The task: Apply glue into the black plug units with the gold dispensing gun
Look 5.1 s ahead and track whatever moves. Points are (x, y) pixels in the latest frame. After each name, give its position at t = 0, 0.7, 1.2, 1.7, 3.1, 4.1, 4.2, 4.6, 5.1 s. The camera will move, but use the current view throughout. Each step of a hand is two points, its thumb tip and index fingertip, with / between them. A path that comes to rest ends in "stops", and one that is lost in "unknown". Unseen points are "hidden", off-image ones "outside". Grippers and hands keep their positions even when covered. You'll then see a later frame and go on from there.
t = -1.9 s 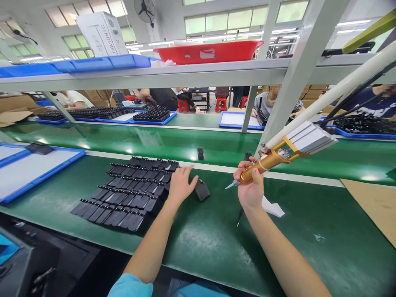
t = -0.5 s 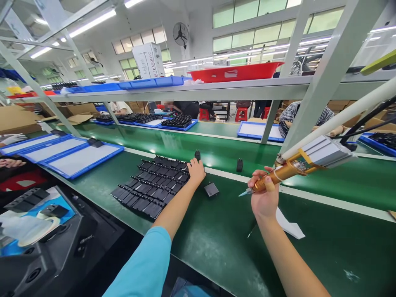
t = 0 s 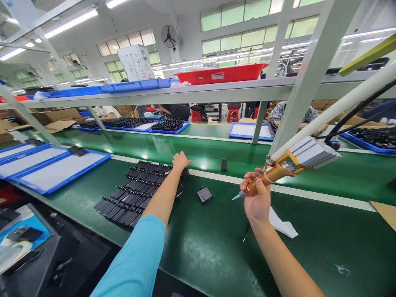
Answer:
black plug unit: (204, 195) (204, 195) (204, 195) (204, 195) (204, 195) (204, 195) (205, 194) (208, 197) (216, 186)
black plug unit: (205, 161) (207, 159) (216, 163) (233, 190) (227, 194) stops
black plug unit: (224, 165) (224, 165) (227, 163) (243, 191) (233, 199) stops
left hand: (191, 161)/(182, 155) (205, 163)/(203, 157) (216, 165)/(213, 160) (237, 199)/(235, 184) (181, 190)/(180, 188) (202, 189)/(198, 179) (208, 194)/(202, 182) (211, 202)/(207, 190) (215, 192)/(217, 182)

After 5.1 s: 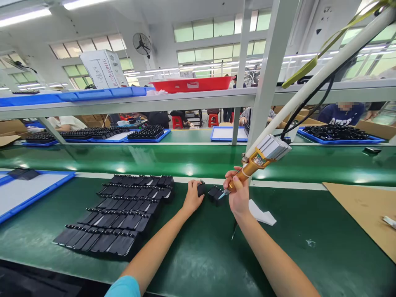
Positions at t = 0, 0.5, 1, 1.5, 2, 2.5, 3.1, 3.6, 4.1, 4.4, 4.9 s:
gold glue dispensing gun: (250, 168) (253, 168) (266, 165) (277, 162) (287, 160) stops
black plug unit: (202, 190) (206, 191) (210, 193) (212, 196) (210, 195) (215, 198) (207, 195) (209, 201) stops
black plug unit: (213, 193) (213, 193) (213, 193) (213, 193) (213, 193) (213, 193) (213, 193) (217, 203) (212, 202) stops
black plug unit: (219, 196) (219, 196) (219, 196) (219, 196) (219, 196) (219, 196) (219, 196) (221, 205) (219, 203) (220, 204) (219, 201)
black plug unit: (240, 164) (240, 164) (240, 164) (240, 164) (240, 164) (219, 167) (234, 206) (229, 209) (228, 206) (229, 209) (225, 217)
left hand: (201, 196)/(202, 186) (204, 200)/(208, 185) (211, 203)/(214, 187) (210, 203)/(215, 190) (207, 202)/(215, 191) (204, 192)/(208, 183) (202, 182)/(211, 185) (208, 187)/(214, 193) (217, 214)/(218, 192) (220, 214)/(219, 193) (219, 211)/(218, 194)

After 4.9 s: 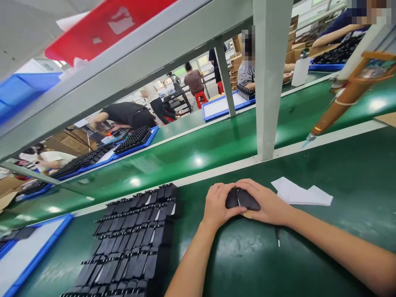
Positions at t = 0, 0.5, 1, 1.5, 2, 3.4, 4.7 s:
black plug unit: (252, 202) (249, 210) (241, 226) (245, 227) (247, 222) (247, 221) (250, 222)
left hand: (246, 208)/(236, 185) (249, 210)/(237, 185) (250, 208)/(237, 188) (249, 208)/(237, 189) (247, 205)/(238, 189) (245, 203)/(238, 190) (241, 201)/(238, 190)

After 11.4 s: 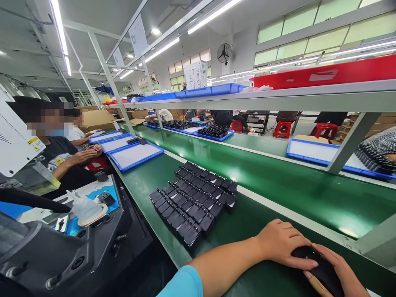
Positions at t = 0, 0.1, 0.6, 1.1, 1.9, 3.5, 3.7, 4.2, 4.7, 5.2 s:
black plug unit: hidden hidden hidden (295, 246) (298, 247) hidden hidden (284, 243) stops
left hand: (322, 272)/(308, 245) (323, 273)/(308, 245) (315, 266)/(308, 245) (309, 255)/(309, 246) (311, 256)/(311, 247) (326, 265)/(320, 242) (318, 245)/(315, 225) (173, 230)/(174, 220) (190, 236)/(181, 217) (192, 239)/(182, 217)

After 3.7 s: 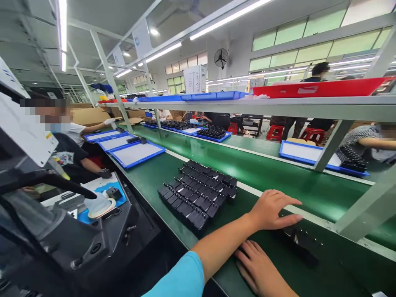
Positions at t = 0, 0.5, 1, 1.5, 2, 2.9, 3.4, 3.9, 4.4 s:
pair of black plug units: (199, 219) (199, 219) (199, 219) (199, 219) (199, 219) (197, 221) (196, 226) (195, 230) (193, 231)
left hand: (301, 218)/(299, 205) (184, 216)/(184, 208) (197, 223)/(188, 207) (200, 225)/(189, 207) (203, 228)/(188, 208) (201, 228)/(199, 218) (200, 235)/(198, 223) (202, 227)/(192, 212) (183, 223)/(200, 207)
right hand: (242, 262)/(229, 249) (245, 264)/(238, 254) (245, 264)/(238, 258) (246, 265)/(240, 256) stops

